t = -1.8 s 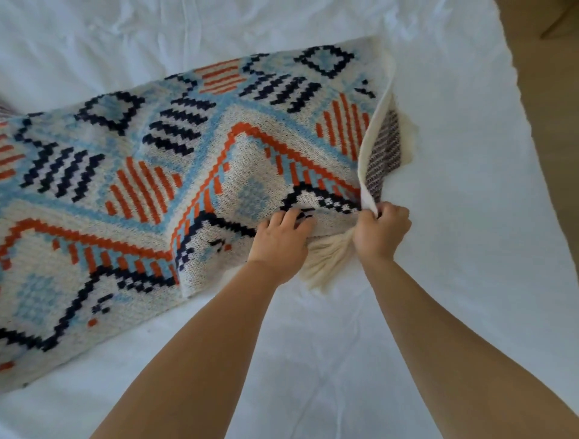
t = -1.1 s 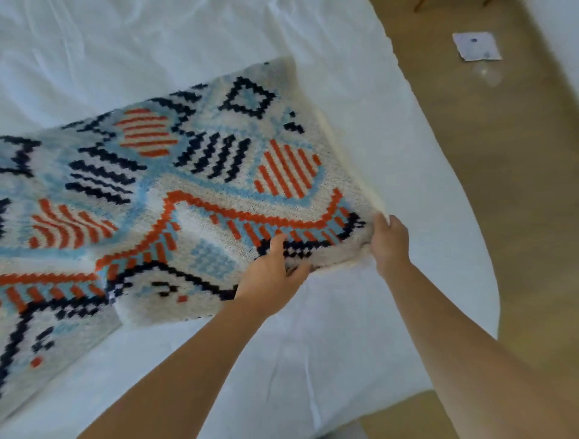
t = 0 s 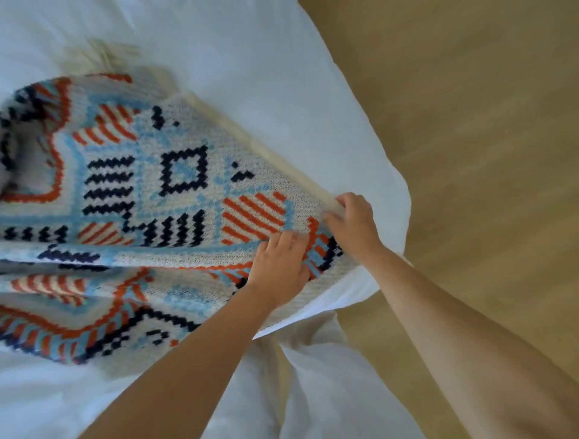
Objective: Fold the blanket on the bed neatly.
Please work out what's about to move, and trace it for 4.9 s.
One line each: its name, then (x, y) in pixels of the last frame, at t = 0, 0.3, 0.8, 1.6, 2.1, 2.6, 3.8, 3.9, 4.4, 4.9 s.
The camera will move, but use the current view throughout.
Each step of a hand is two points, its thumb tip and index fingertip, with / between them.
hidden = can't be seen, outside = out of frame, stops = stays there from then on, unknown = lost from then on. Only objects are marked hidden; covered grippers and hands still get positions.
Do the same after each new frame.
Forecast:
patterned knit blanket with tassels: (145, 222) (96, 229) (124, 212) (13, 250) (55, 218) (100, 64) (127, 118) (136, 124) (150, 160) (124, 187)
left hand: (307, 257)/(307, 229) (213, 196)/(207, 170) (73, 74)/(60, 55) (94, 204)/(104, 190) (71, 102)/(77, 97) outside (226, 115)/(213, 95) (254, 143)/(244, 125) (313, 238)/(286, 185) (258, 285)/(253, 240)
right hand: (325, 211)/(335, 201) (209, 140)/(220, 121) (117, 58)/(146, 51) (95, 150)/(102, 156) (114, 105)/(114, 105) outside (243, 101)/(259, 109) (270, 94)/(281, 101) (326, 175)/(345, 186) (339, 212)/(353, 216)

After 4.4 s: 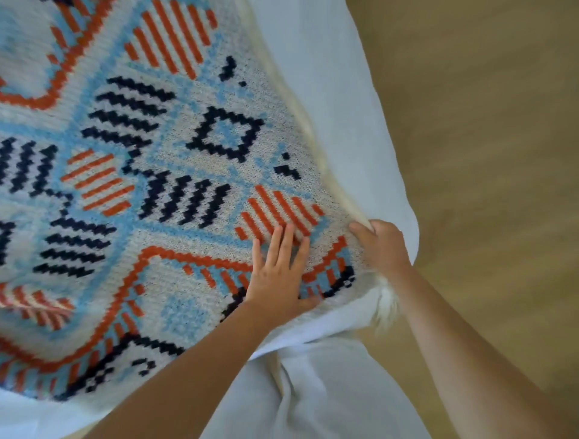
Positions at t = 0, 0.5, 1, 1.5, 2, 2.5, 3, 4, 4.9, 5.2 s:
patterned knit blanket with tassels: (154, 181) (118, 200) outside outside outside outside outside outside outside outside
left hand: (325, 292)/(304, 229) (259, 331)/(261, 283) outside outside outside outside outside outside outside outside
right hand: (348, 222)/(367, 242) (354, 263)/(367, 268) (8, 388)/(10, 356) outside outside outside outside outside outside outside

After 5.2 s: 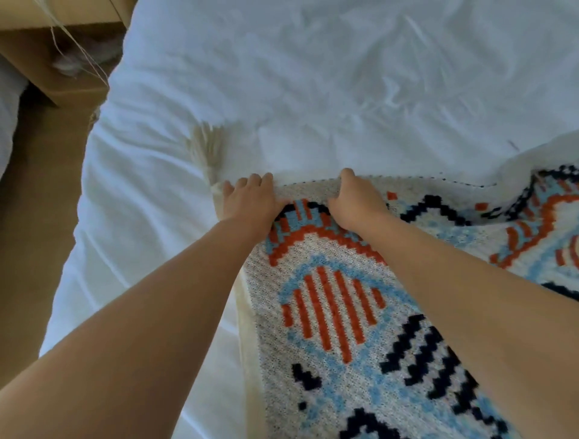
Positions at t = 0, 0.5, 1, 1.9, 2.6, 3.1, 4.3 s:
patterned knit blanket with tassels: (416, 308) (401, 279) (446, 286) outside outside outside outside
left hand: (285, 194)/(266, 180) (269, 175)/(268, 146) (379, 189)/(366, 159) outside outside outside outside
right hand: (338, 197)/(335, 181) (306, 178)/(300, 145) (408, 174)/(415, 156) outside outside outside outside

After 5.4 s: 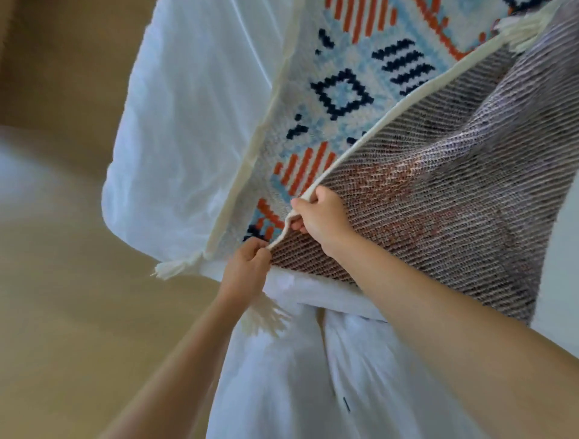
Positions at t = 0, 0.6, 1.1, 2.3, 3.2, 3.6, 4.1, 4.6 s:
patterned knit blanket with tassels: (425, 145) (345, 150) (349, 163) (351, 186) (367, 125) (369, 95) (377, 97) (392, 106)
left hand: (268, 249)/(272, 259) (210, 244)/(205, 242) (203, 265)/(187, 283) (228, 153)/(246, 154) (286, 84)/(303, 88) (320, 53)/(327, 70) (340, 17)/(351, 39) (380, 23)/(384, 44)
right hand: (294, 198)/(302, 205) (223, 193)/(229, 201) (210, 217)/(226, 229) (281, 155)/(292, 166) (267, 143)/(280, 154) (259, 145)/(258, 147) (314, 34)/(329, 49) (323, 36)/(330, 48)

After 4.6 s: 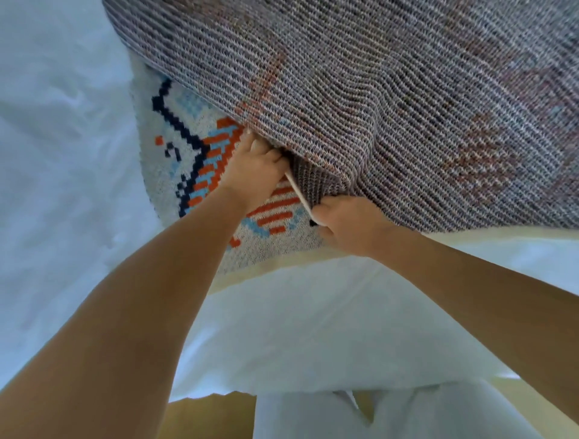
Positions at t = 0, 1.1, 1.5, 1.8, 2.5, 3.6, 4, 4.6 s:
patterned knit blanket with tassels: (362, 113) (289, 165) (240, 190) (243, 188) (224, 183) (233, 123) (232, 114) (240, 151)
left hand: (275, 171)/(280, 159) (189, 297)/(180, 279) (161, 310)/(156, 286) (185, 302)/(181, 292) (170, 301)/(154, 289) (161, 211)/(162, 214) (156, 207)/(161, 214) (160, 282)/(164, 300)
right hand: (316, 222)/(316, 211) (208, 290)/(220, 264) (164, 271)/(196, 260) (161, 271)/(190, 276) (153, 267)/(172, 280) (126, 115)/(149, 117) (135, 110)/(136, 113) (197, 300)/(201, 275)

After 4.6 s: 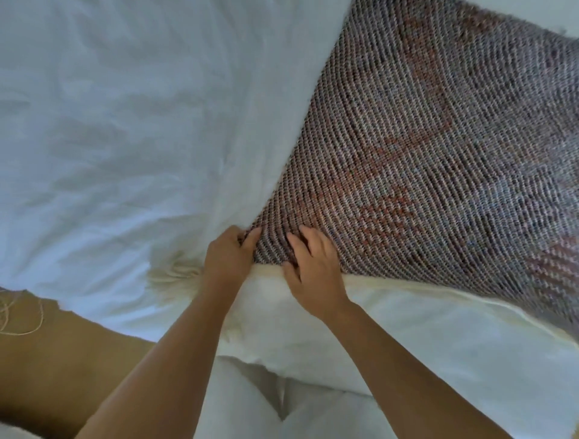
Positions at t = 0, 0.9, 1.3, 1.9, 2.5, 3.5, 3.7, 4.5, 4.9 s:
patterned knit blanket with tassels: (439, 158) (496, 186) (560, 196) (578, 204) (550, 184) (410, 132) (406, 132) (400, 148) (402, 138)
left hand: (256, 224)/(247, 243) (529, 314)/(528, 288) outside outside (537, 301)/(551, 303) (261, 257)/(263, 256) (263, 256)/(255, 267) (387, 67)/(370, 70) (350, 35)/(340, 47)
right hand: (288, 260)/(292, 238) (518, 304)/(523, 292) outside outside outside (297, 167)/(306, 176) (293, 161)/(303, 176) (386, 96)/(389, 98) (414, 51)/(421, 38)

